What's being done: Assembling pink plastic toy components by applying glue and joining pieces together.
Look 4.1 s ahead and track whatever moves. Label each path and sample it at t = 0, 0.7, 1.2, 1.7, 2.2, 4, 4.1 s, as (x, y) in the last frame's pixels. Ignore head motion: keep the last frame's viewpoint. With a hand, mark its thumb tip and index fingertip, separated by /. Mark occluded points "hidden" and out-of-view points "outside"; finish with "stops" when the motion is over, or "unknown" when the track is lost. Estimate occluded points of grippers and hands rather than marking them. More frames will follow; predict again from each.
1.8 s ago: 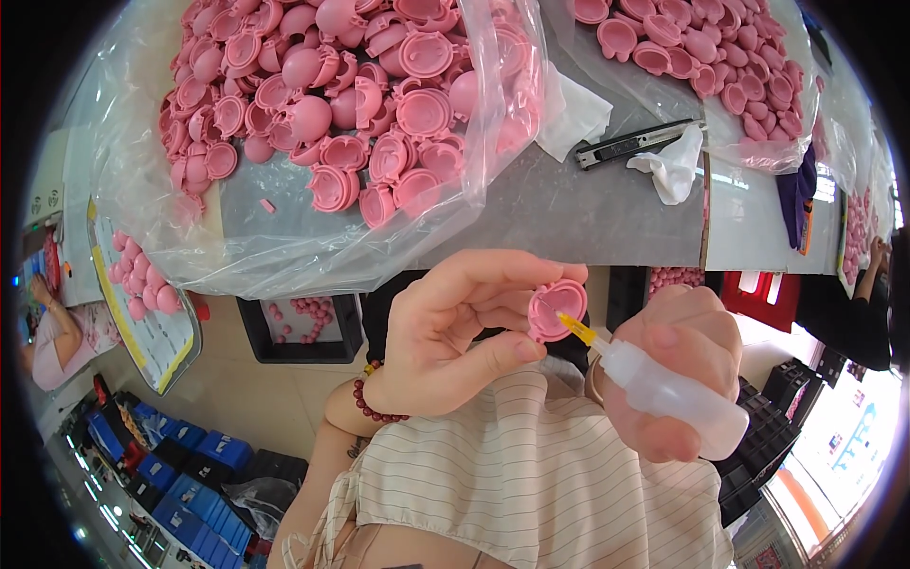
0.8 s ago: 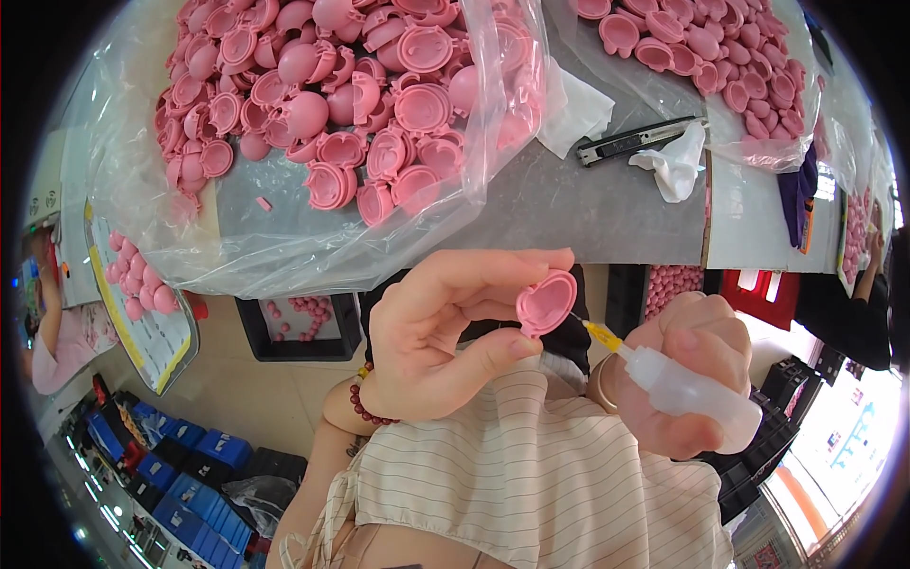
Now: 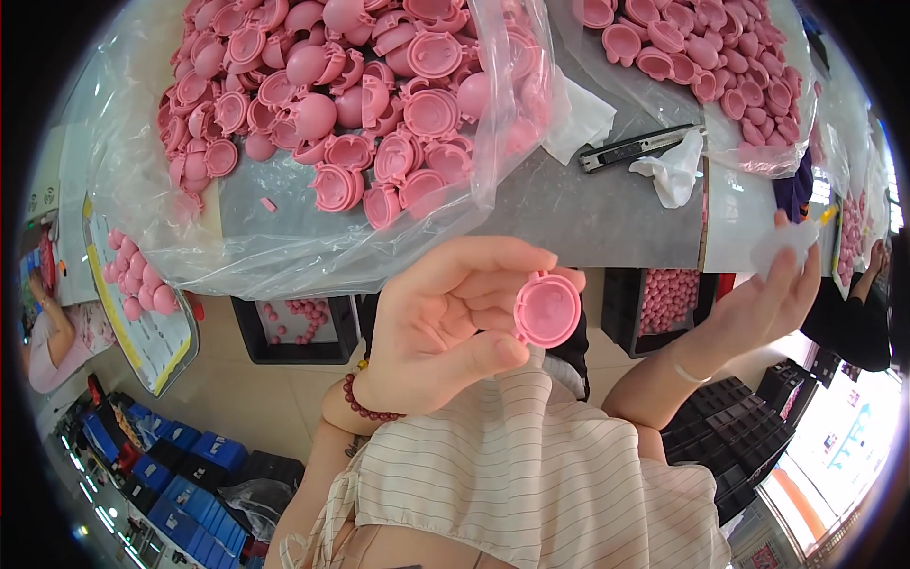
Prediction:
translucent glue bottle with yellow nozzle: (786, 245) (783, 214) (783, 214) (783, 214) (783, 214) (686, 224) (682, 228)
round pink plastic half shell: (547, 309) (547, 332) (540, 310) (554, 309) (549, 303) (237, 301) (171, 278)
pink plastic half shell with ears: hidden hidden (606, 257) (580, 316) (552, 319) (239, 293) (172, 272)
left hand: (525, 357)/(538, 253) (517, 375)/(539, 267) (525, 360)/(530, 266) (544, 343)/(548, 269) (551, 371)/(556, 272) (269, 314)/(214, 254) (202, 292)/(166, 251)
right hand: (792, 251)/(806, 235) (732, 138)/(743, 111) (621, 268)/(634, 226) (567, 335)/(602, 267) (556, 327)/(581, 298) (714, 231)/(675, 183) (712, 233)/(672, 184)

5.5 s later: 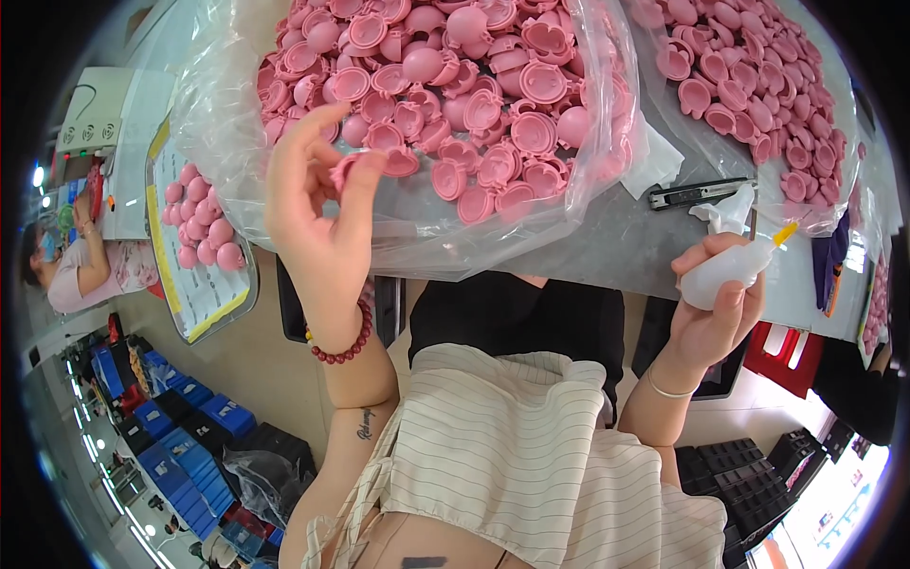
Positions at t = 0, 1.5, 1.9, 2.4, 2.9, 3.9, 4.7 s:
translucent glue bottle with yellow nozzle: (727, 272) (726, 381) (727, 381) (734, 369) (723, 391) hidden (810, 267)
round pink plastic half shell: (353, 172) (617, 315) (617, 316) (615, 316) (617, 309) (620, 315) (611, 312)
left hand: (387, 157)/(369, 143) (593, 351)/(613, 277) (593, 351)/(614, 278) (595, 360)/(606, 280) (598, 353)/(601, 241) (604, 366)/(610, 284) (587, 352)/(607, 268)
right hand: (745, 291)/(717, 235) (697, 486)/(712, 355) (705, 481)/(711, 352) (729, 461)/(725, 325) (711, 481)/(711, 368) (823, 254)/(841, 255) (669, 281)/(674, 260)

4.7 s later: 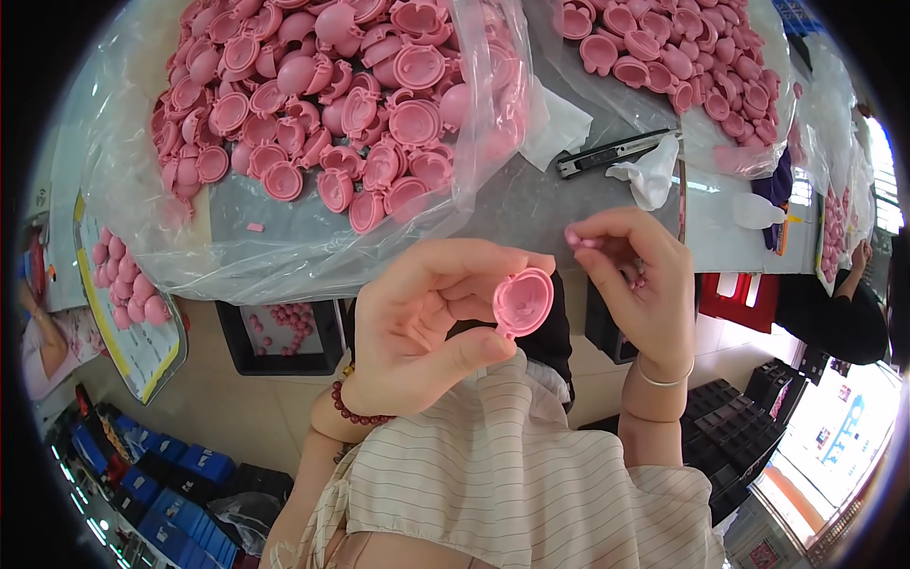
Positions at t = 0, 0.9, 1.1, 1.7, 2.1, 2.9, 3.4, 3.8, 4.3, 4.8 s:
translucent glue bottle with yellow nozzle: (758, 212) (758, 212) (758, 212) (758, 212) (757, 197) (671, 382) (659, 385) (656, 391) (761, 292) (742, 214)
round pink plastic half shell: (523, 302) (485, 333) (490, 332) (516, 314) (510, 293) (508, 293) (512, 294) (511, 294) (502, 286) (501, 293)
left hand: (506, 348)/(511, 253) (420, 360)/(478, 263) (422, 376)/(485, 272) (501, 378)/(508, 271) (512, 335)/(505, 265) (514, 333)/(495, 285) (516, 333)/(500, 292) (513, 316)/(507, 290) (500, 330)/(487, 253) (497, 344)/(494, 246)
right hand: (595, 251)/(596, 227) (595, 250)/(597, 206) (593, 250)/(598, 207) (744, 250)/(782, 258) (754, 207)/(760, 200) (674, 499)/(688, 351) (661, 494)/(655, 344) (659, 496)/(647, 351) (780, 317)/(788, 265) (735, 228)/(773, 244)

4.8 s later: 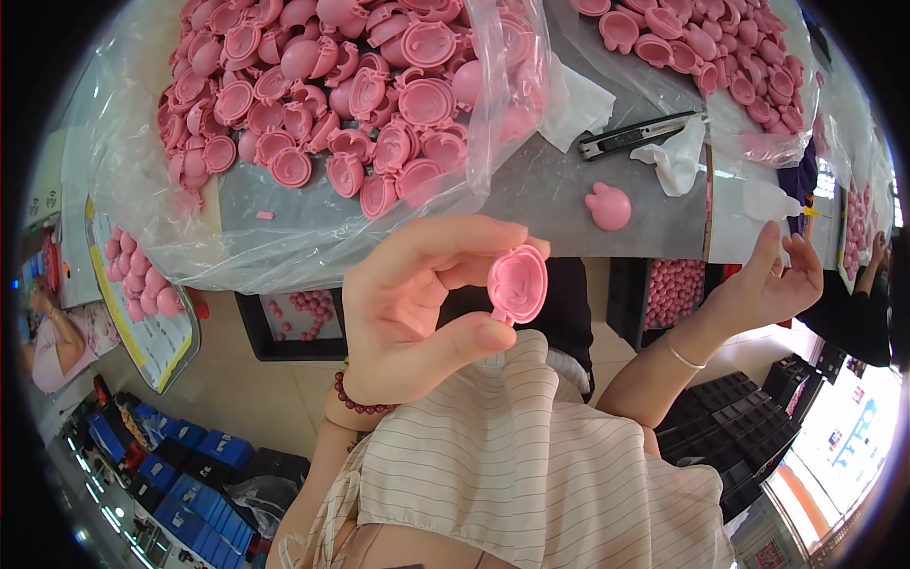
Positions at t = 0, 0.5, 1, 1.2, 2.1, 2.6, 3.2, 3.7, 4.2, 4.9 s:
round pink plastic half shell: (518, 283) (507, 264) (510, 285) (504, 246) (517, 290) (543, 295) (625, 315) (597, 339) (586, 333) (575, 346)
pink plastic half shell with ears: (609, 206) (609, 206) (610, 209) (604, 206) (629, 219) (572, 297) (619, 302) (589, 328) (574, 322) (568, 336)
left hand: (513, 337)/(510, 232) (502, 304)/(491, 206) (499, 327)/(509, 220) (503, 289)/(497, 194) (492, 342)/(515, 227) (532, 346)/(535, 242) (562, 359)/(560, 227) (571, 383)/(558, 234) (568, 378)/(541, 226) (564, 407)/(573, 253)
right hand: (761, 216)/(799, 234) (603, 222)/(624, 172) (618, 239)/(628, 186) (611, 234)/(622, 179) (616, 248)/(639, 195) (548, 318)/(582, 276) (567, 323)/(618, 274) (577, 385)/(582, 305) (623, 373)/(579, 315) (578, 461)/(635, 272)

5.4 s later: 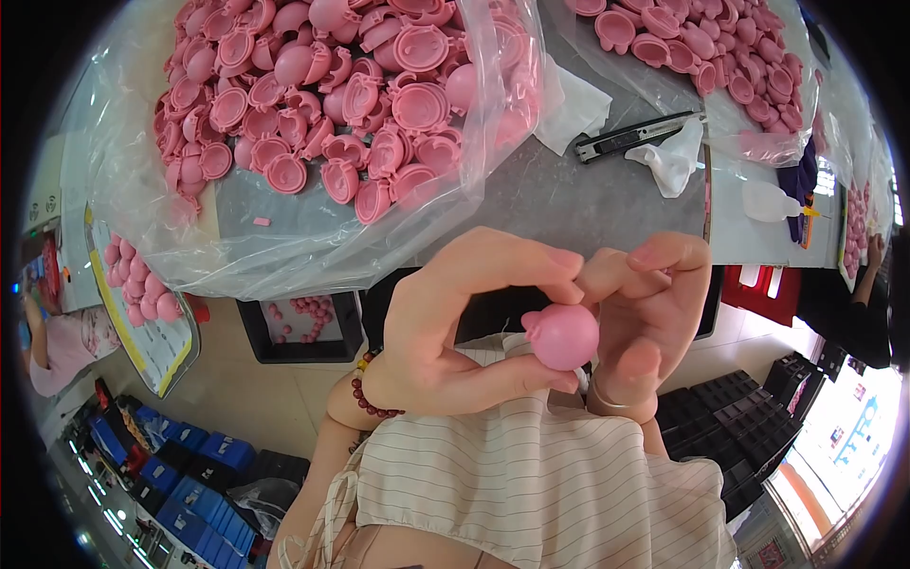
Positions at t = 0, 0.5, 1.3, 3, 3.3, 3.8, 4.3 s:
round pink plastic half shell: (563, 337) (282, 371) hidden hidden hidden hidden hidden
pink plastic half shell with ears: (553, 331) (279, 365) hidden hidden hidden hidden hidden
crumpled white tissue: (670, 158) (670, 158) (722, 225) (670, 312) (557, 358) (686, 179) (675, 179)
left hand: (564, 394)/(557, 253) (257, 424)/(158, 280) (202, 513)/(193, 230) (412, 544)/(390, 213) (395, 509)/(409, 208) (390, 537)/(406, 203) (470, 554)/(503, 351)
right hand: (638, 378)/(642, 246) (777, 286)/(772, 246) (701, 226)/(726, 217) (678, 363)/(701, 311) (532, 364)/(593, 343) (692, 227)/(732, 202) (521, 509)/(558, 447)

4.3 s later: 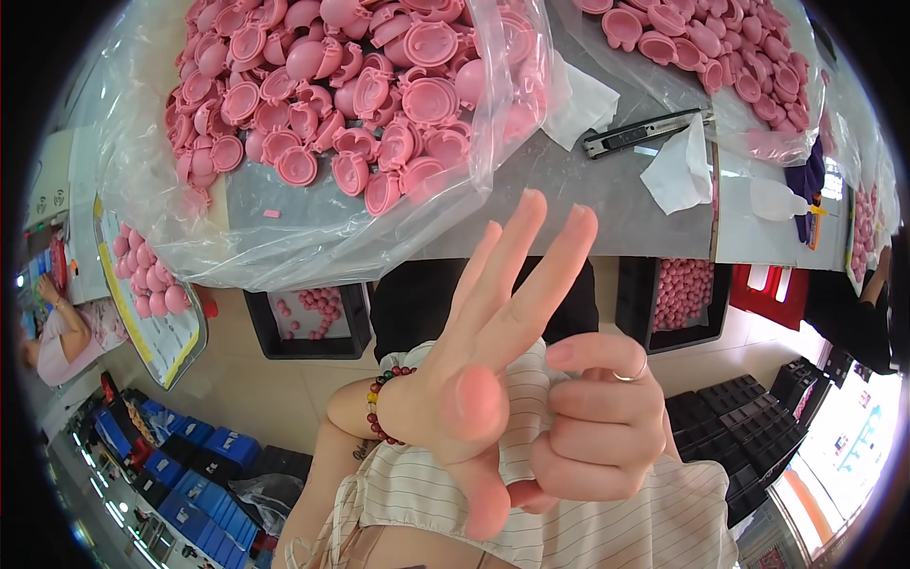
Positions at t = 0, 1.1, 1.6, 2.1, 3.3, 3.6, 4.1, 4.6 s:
left hand: (463, 538)/(489, 320) (444, 549)/(542, 300) unknown
right hand: (516, 495)/(555, 435) (519, 464)/(555, 431) (526, 457)/(557, 433) (525, 445)/(553, 427) (553, 320)/(496, 244) (533, 348)/(482, 248) (541, 344)/(479, 296) (548, 347)/(534, 340)

